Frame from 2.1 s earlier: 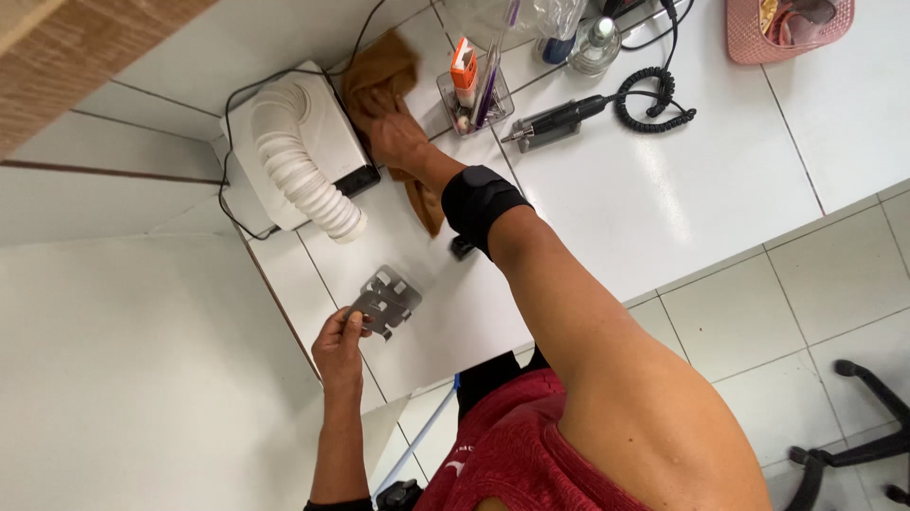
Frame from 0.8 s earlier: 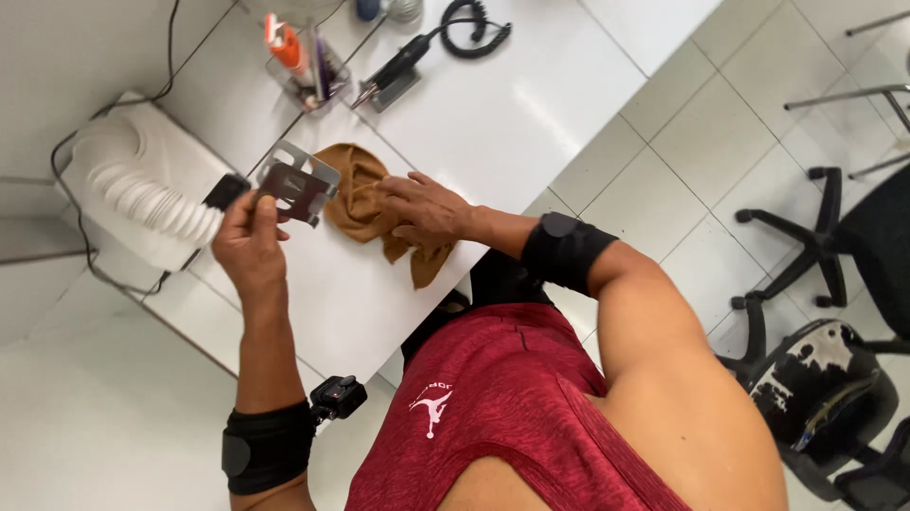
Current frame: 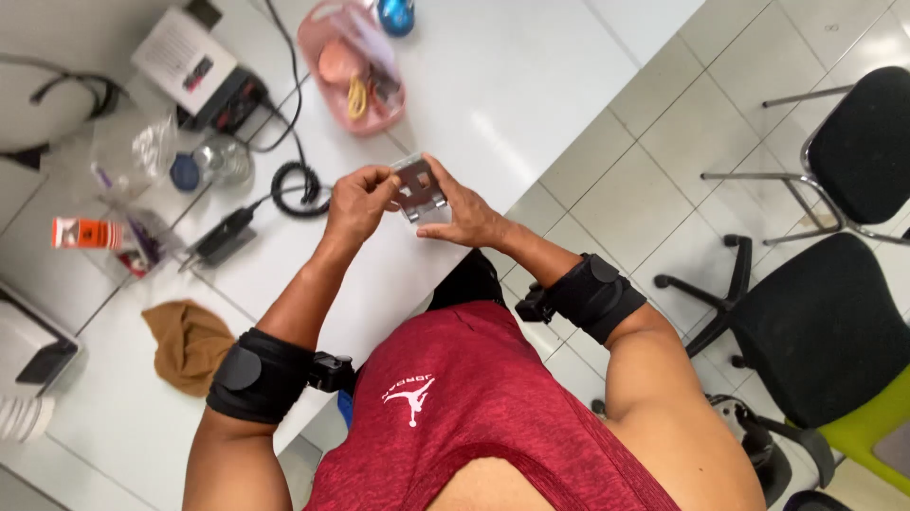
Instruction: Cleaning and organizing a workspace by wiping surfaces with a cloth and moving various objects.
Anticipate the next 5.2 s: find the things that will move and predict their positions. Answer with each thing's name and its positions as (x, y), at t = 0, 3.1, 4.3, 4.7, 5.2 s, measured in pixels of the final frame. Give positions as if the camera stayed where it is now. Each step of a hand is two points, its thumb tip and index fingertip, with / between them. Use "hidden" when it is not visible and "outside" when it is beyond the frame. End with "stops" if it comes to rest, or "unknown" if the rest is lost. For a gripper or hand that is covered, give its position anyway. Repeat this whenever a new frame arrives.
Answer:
brown cloth: (189, 345) (189, 345) (189, 345) (189, 345) (273, 358)
metal phone stand: (418, 189) (420, 180) (362, 122) (353, 121) (353, 121)
pink plastic basket with small items: (351, 67) (348, 79) (362, 268) (359, 250) (359, 250)
left hand: (393, 177)/(398, 176) (338, 129)/(349, 127) (335, 318)/(338, 303) (263, 340)/(206, 350) (280, 340)/(234, 345)

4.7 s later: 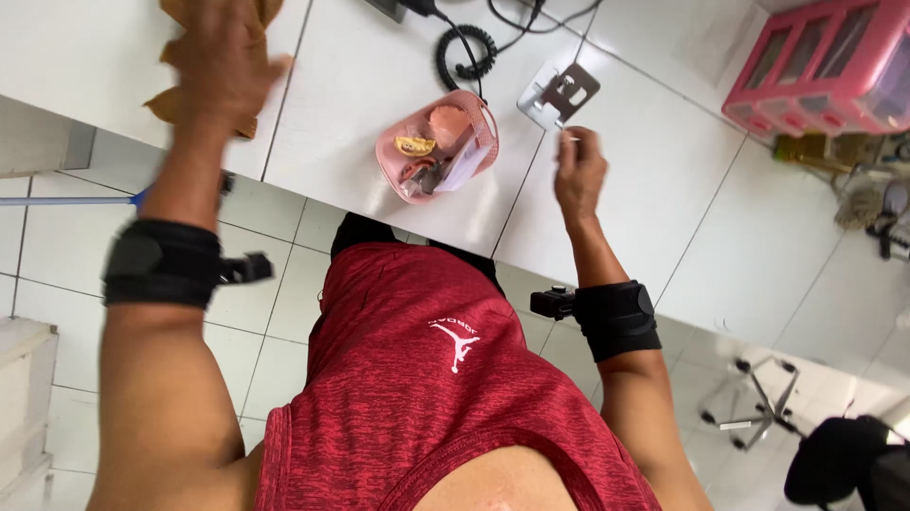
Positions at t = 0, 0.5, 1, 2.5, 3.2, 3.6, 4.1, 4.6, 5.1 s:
brown cloth: (213, 64) (270, 89) (397, 171) (623, 192) (628, 138) (633, 139) (638, 124) outside outside
metal phone stand: (560, 95) (560, 95) (560, 95) (560, 95) (533, 126) stops
pink plastic basket with small items: (438, 146) (441, 147) (341, 54) (262, 40) stops
small clear plastic bag: (760, 64) (760, 64) (760, 64) (760, 64) (760, 64) (705, 66) (549, 161) stops
black coiled drill cord: (465, 55) (465, 55) (465, 55) (465, 55) (465, 55) (467, 62) (470, 70) (472, 78) (477, 70)
left hand: (297, 73)/(256, 3) (296, 90)/(262, 33) (416, 202)/(418, 151) (488, 92)/(487, 51) (573, 113)/(558, 101) (606, 24)/(595, 0) outside outside outside
right hand: (568, 134)/(578, 128) (497, 140)/(492, 154) (413, 60)/(413, 70) (593, 178)/(641, 166) (645, 139)/(670, 108) (701, 82)/(708, 67) (621, 163)/(634, 130) (600, 42)/outside (657, 6)/outside

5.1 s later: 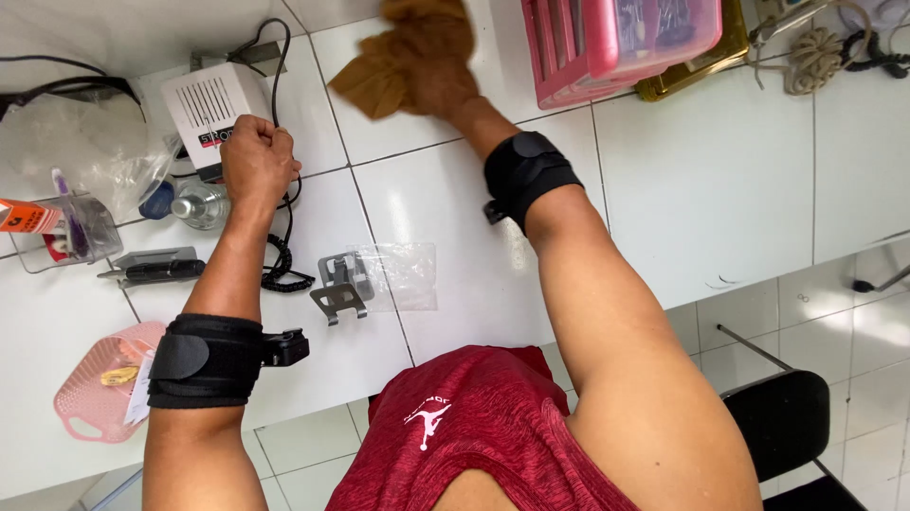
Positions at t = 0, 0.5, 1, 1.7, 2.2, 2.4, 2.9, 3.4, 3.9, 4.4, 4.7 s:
brown cloth: (405, 60) (460, 38) (591, 210) (362, 86) (497, 188) (526, 186) (479, 214) (637, 283) (663, 267) (536, 218) (450, 245)
small clear plastic bag: (400, 275) (400, 275) (400, 275) (400, 275) (400, 275) (400, 275) (400, 275) (400, 275) (400, 275) (411, 272) (421, 317)
left hand: (281, 130)/(277, 136) (281, 133)/(277, 139) (276, 128)/(275, 130) (283, 134)/(279, 140) (307, 153)/(300, 152) (360, 207)/(348, 183) (395, 327)/(389, 287) (363, 316)/(351, 268) (415, 325)/(424, 286) (414, 326)/(419, 316) (408, 362)/(413, 360)
right hand: (385, 95)/(369, 47) (439, 63)/(443, 21) (563, 228)/(587, 200) (345, 132)/(330, 92) (483, 235)/(474, 204) (505, 205)/(504, 178) (461, 273)/(444, 258) (646, 282)/(634, 294) (718, 269)/(730, 264) (507, 224)/(512, 211) (442, 262)/(433, 239)

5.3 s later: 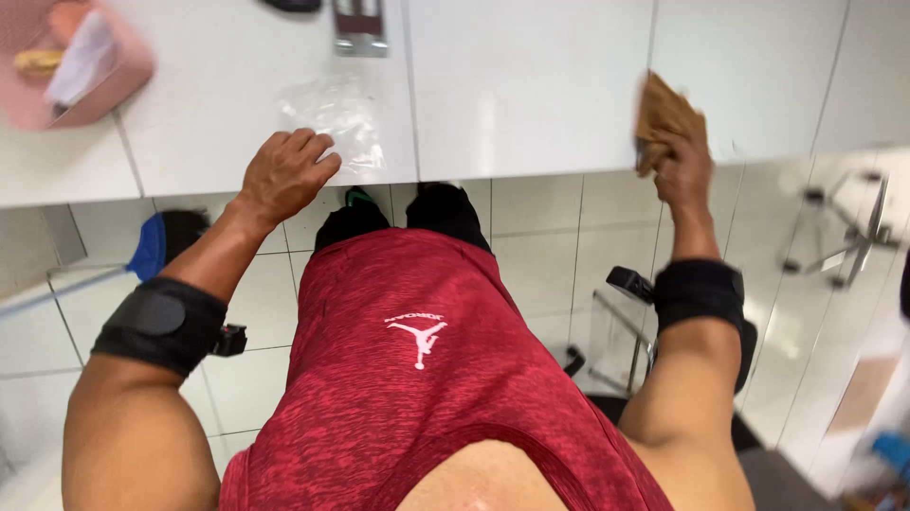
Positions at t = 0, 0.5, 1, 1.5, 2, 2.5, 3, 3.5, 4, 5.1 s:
brown cloth: (664, 121) (629, 109) (629, 109) (629, 109) (629, 109) (629, 109) (625, 109) (550, 48) outside outside
pink plastic basket with small items: (68, 60) (74, 76) (157, 122) (253, 133) (236, 129) outside outside outside outside outside
small clear plastic bag: (331, 124) (321, 121) (337, 123) (245, 135) outside stops
left hand: (321, 162)/(328, 160) (82, 127)/(39, 106) (158, 181)/(157, 183) (243, 184)/(236, 182) (230, 186)/(215, 178) outside outside outside outside outside
right hand: (664, 152)/(648, 131) (498, 96)/(500, 69) (374, 158)/(357, 145) (276, 167)/(274, 137) (298, 89)/(306, 86) outside (642, 79)/(648, 63) (530, 67)/(539, 16) outside outside

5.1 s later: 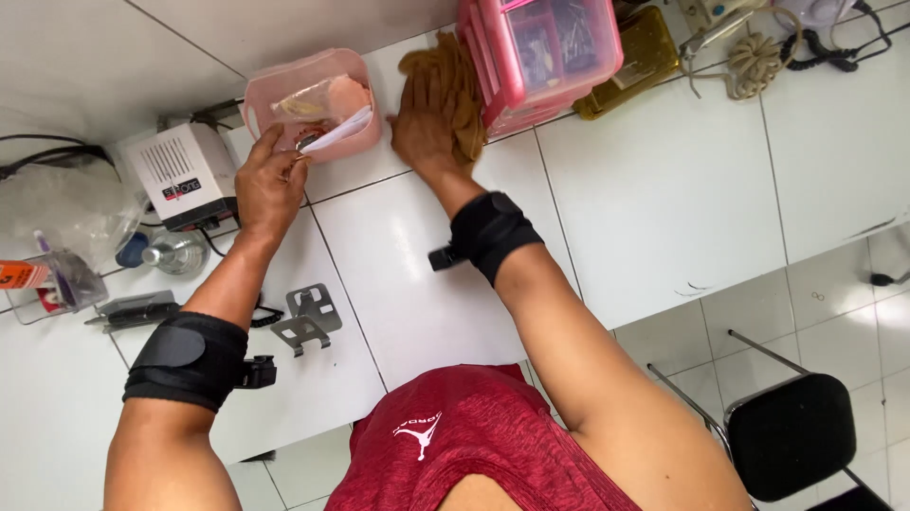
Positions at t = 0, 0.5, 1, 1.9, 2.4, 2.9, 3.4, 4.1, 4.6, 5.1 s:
brown cloth: (446, 99) (554, 222) (556, 210) (344, 268) (374, 240) (342, 360) (342, 360) (338, 366) (352, 348) (354, 347)
metal phone stand: (307, 318) (307, 318) (307, 318) (184, 416) (166, 478) (222, 393) (325, 242) (306, 206) stops
pink plastic basket with small items: (313, 108) (346, 89) hidden hidden hidden hidden hidden hidden hidden hidden
clear glass bottle: hidden hidden hidden hidden hidden hidden (167, 284) hidden hidden (170, 239)
black coiled drill cord: (264, 312) (264, 312) (264, 312) (264, 312) (264, 312) (264, 312) (232, 307) (242, 299) (214, 314) (214, 314)
left hand: (306, 159)/(300, 150) (338, 136)/(334, 128) (274, 240)/(249, 228) (171, 444)/(177, 440) (144, 501)/(156, 495) (206, 405)/(218, 397) (257, 341)/(244, 330) (243, 329)/(242, 286) (207, 260)/(188, 261) (211, 234)/(148, 217)
right hand: (390, 116)/(416, 71) (518, 253)/(525, 219) (497, 248)/(510, 214) (341, 340)/(308, 319) (342, 313)/(322, 287) (304, 411)/(292, 388) (336, 250)/(341, 252) (357, 421)/(323, 402) (326, 408)/(313, 383) (328, 410)/(316, 384)

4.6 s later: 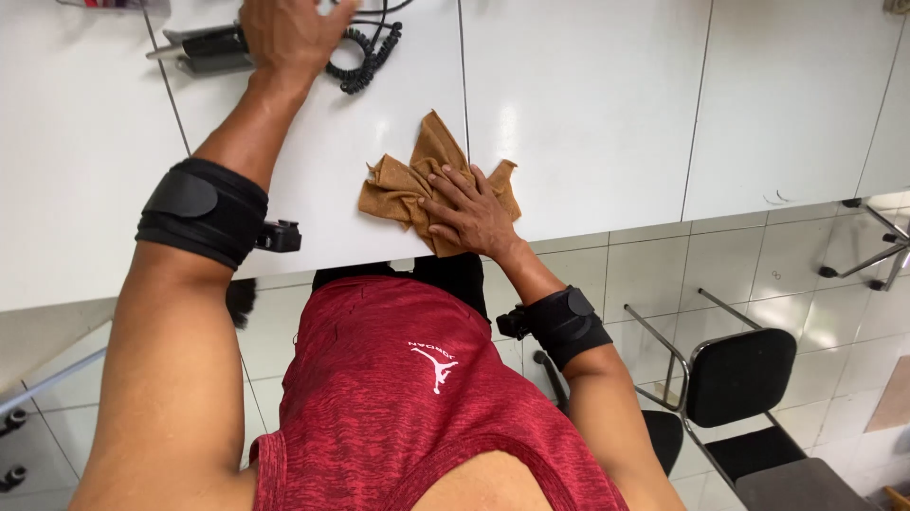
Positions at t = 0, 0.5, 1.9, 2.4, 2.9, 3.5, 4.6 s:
brown cloth: (431, 192) (434, 190) (443, 197) (448, 203) (446, 190) stops
clear organizer with orange tube and tools: outside outside outside outside outside outside (87, 4)
left hand: (344, 5)/outside outside outside outside outside (94, 9)/outside outside/(58, 14)

